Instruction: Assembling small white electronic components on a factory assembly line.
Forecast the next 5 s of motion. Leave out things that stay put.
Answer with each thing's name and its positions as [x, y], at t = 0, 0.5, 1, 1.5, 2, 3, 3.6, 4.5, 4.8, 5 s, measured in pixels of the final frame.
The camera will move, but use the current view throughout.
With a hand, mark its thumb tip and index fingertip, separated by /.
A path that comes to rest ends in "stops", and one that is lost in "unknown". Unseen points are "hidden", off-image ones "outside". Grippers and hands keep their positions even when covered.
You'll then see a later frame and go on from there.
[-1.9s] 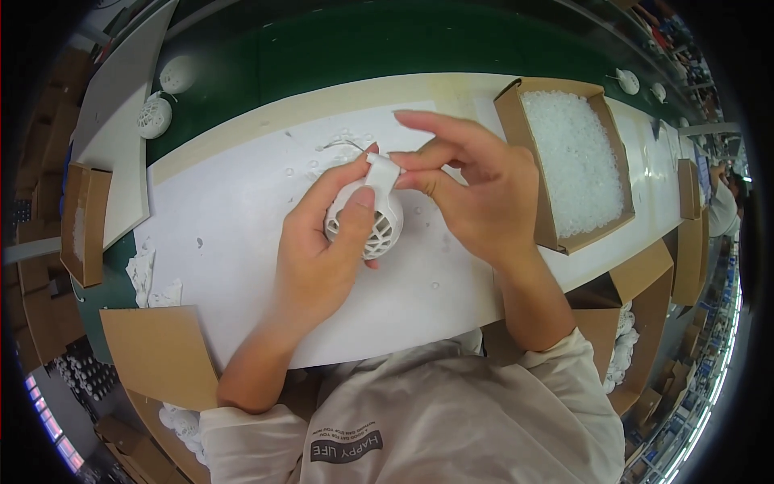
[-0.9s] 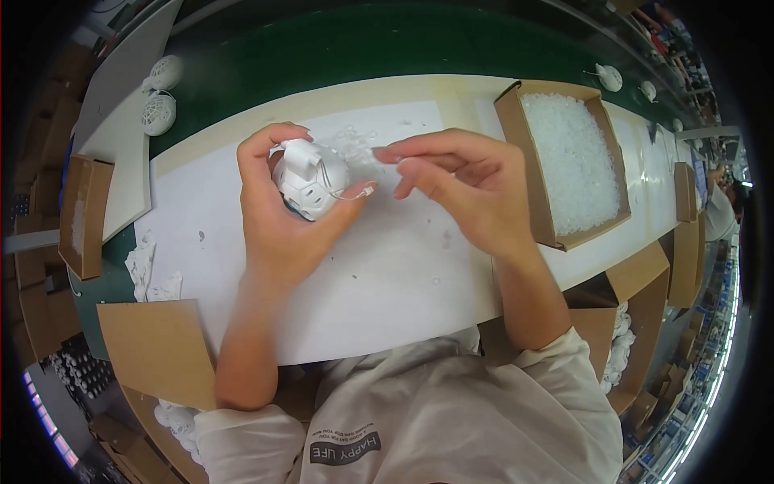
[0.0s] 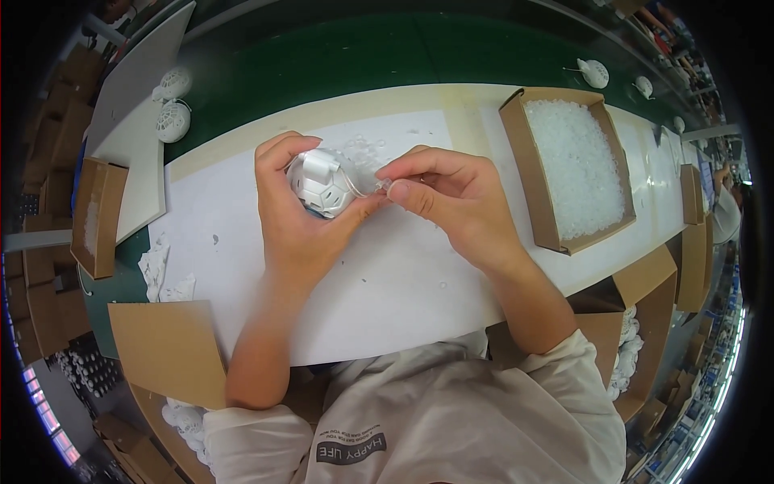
white round mini fan head: [321, 183] [320, 181] [329, 180] [362, 195] [372, 218] [118, 347] hidden hidden hidden hidden
white round mini fan head: [173, 121] [173, 121] [173, 121] [173, 121] [173, 121] [173, 121] [173, 121] [247, 263] [284, 302] [291, 299]
small clear plastic ring: [383, 185] [382, 192] [369, 197] [389, 171] [397, 181] hidden hidden hidden hidden hidden
small clear plastic ring: hidden hidden hidden hidden hidden hidden hidden [345, 252] [325, 285] [326, 285]
right hand: [392, 190]/[378, 174] [385, 200]/[376, 184] [369, 217]/[369, 196] [393, 181]/[390, 164] [404, 188]/[406, 180] [447, 263]/[440, 246] [394, 240]/[377, 235] [350, 258]/[340, 246] [330, 296]/[317, 282] [331, 294]/[318, 281]

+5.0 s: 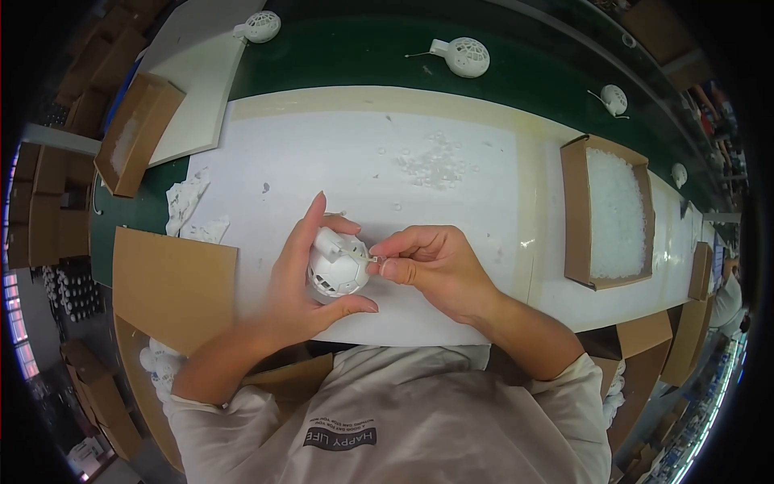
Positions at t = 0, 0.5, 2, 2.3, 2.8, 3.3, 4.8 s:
white round mini fan head: [339, 265] [342, 264] [348, 285] [324, 287] [322, 301] [333, 309] [347, 296]
small clear plastic ring: hidden hidden hidden hidden [380, 240] [375, 243] [366, 268]
left hand: [372, 312]/[321, 193] [373, 316]/[328, 192] [377, 303]/[357, 212] [335, 278]/[345, 223] [302, 288]/[350, 234] [328, 308]/[367, 250] [342, 284]/[349, 268]
right hand: [382, 270]/[371, 254] [398, 263]/[381, 242] [381, 269]/[376, 256] [406, 227]/[401, 212] [391, 245]/[383, 234] [384, 245]/[369, 235] [375, 276]/[366, 264]

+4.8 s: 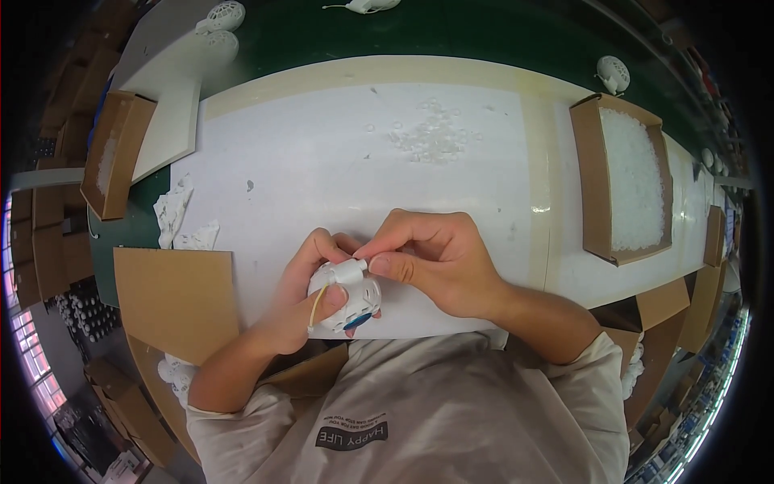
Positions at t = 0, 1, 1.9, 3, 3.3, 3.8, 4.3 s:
white round mini fan head: [346, 296] [232, 352] hidden hidden hidden hidden hidden
white round mini fan head: [218, 48] [218, 48] [222, 45] [339, 252] [347, 254] [361, 243] [367, 268]
small clear plastic ring: hidden hidden hidden [402, 206] [388, 232] [392, 216] [384, 238]
left hand: [337, 287]/[347, 264] [220, 382]/[225, 337] [225, 53]/[215, 26] [277, 196]/[344, 193] [291, 200]/[356, 204] [356, 246]/[361, 200] [343, 233]/[373, 220]
right hand: [374, 271]/[363, 259] [448, 197]/[440, 169] [481, 121]/[481, 113] [404, 224]/[400, 202] [395, 244]/[388, 226] [397, 230]/[389, 211] [391, 246]/[386, 228]

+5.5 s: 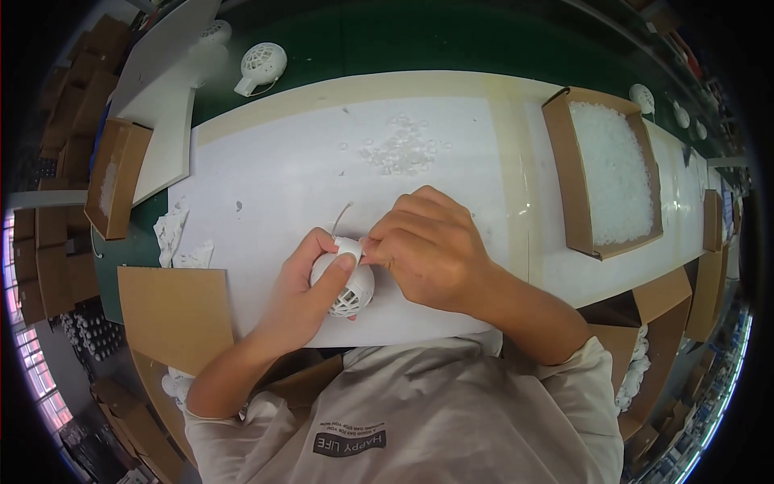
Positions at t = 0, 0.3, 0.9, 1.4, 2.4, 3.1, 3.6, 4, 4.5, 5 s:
white round mini fan head: [343, 281] [334, 275] [267, 220] [286, 225] [293, 233] [332, 275] [350, 283] [344, 281] [346, 288] [343, 297]
left hand: [350, 258]/[345, 262] [328, 246]/[331, 239] [227, 200]/[247, 159] [313, 245]/[336, 200] [321, 253]/[339, 206] [367, 292]/[321, 198] [376, 297]/[339, 203] [375, 285]/[332, 199] [379, 295]/[336, 203] [378, 305]/[341, 206]
right hand: [377, 253]/[386, 253] [376, 237]/[373, 216] [464, 143]/[460, 137] [359, 268]/[360, 252] [372, 244]/[371, 232] [356, 261]/[351, 243] [373, 258]/[369, 245] [373, 252]/[374, 244] [370, 253]/[373, 250] [374, 250]/[374, 241]

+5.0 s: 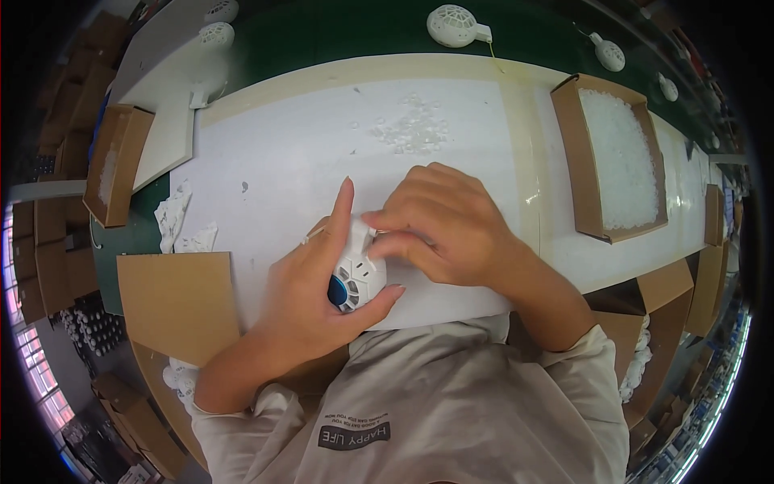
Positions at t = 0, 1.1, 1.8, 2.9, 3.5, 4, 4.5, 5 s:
white round mini fan head: [209, 76] [209, 76] [316, 229] [347, 249] [357, 293] [352, 317] [365, 304] [362, 299]
left hand: [391, 285]/[354, 179] [157, 129]/[181, 100] [281, 218]/[311, 187] [388, 272]/[350, 212] [351, 304]/[381, 260] [317, 220]/[392, 315] [336, 217]/[397, 296] [339, 226]/[404, 259]
right hand: [387, 226]/[388, 216] [427, 144]/[440, 144] [408, 179]/[406, 162] [374, 235]/[366, 218] [384, 271]/[373, 256] [384, 256]/[390, 251] [395, 257]/[392, 245] [399, 232]/[385, 208]

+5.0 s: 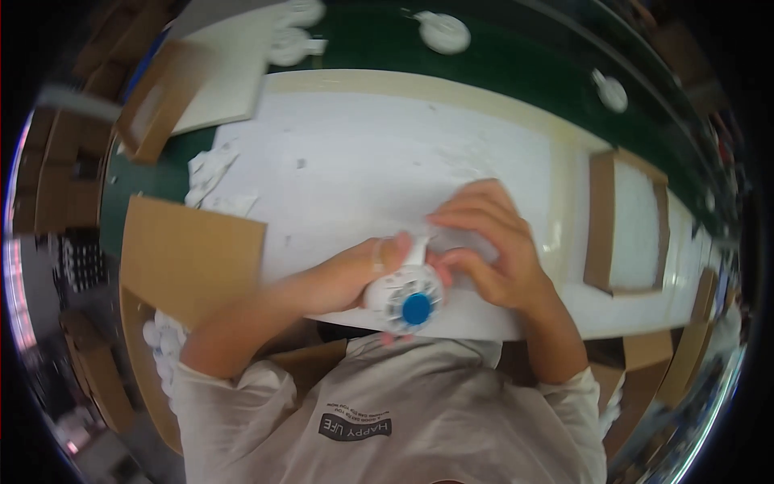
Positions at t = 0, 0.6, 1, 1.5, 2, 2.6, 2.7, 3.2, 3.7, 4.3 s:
white round mini fan head: [405, 298] [421, 300] [404, 245] [389, 253] [385, 263] [398, 261] [395, 264] [395, 285] [343, 276] hidden
small clear plastic ring: hidden hidden hidden [442, 205] [441, 233] [418, 245] [414, 245] hidden hidden hidden
left hand: [410, 226]/[446, 272] [436, 332]/[440, 300] [405, 188]/[436, 205] [398, 228]/[402, 225] [402, 255]/[407, 241] [415, 258]/[427, 200] [411, 262]/[424, 196] [405, 237]/[427, 218] [351, 246]/[371, 209] [165, 302]/[162, 233]
right hand: [448, 247]/[444, 223] [316, 122]/[314, 114] [406, 127]/[402, 121] [445, 218]/[445, 203] [443, 240]/[441, 224] [422, 255]/[421, 236] [414, 264]/[413, 243] [418, 255]/[420, 245] [455, 230]/[460, 209] [502, 192]/[506, 189]

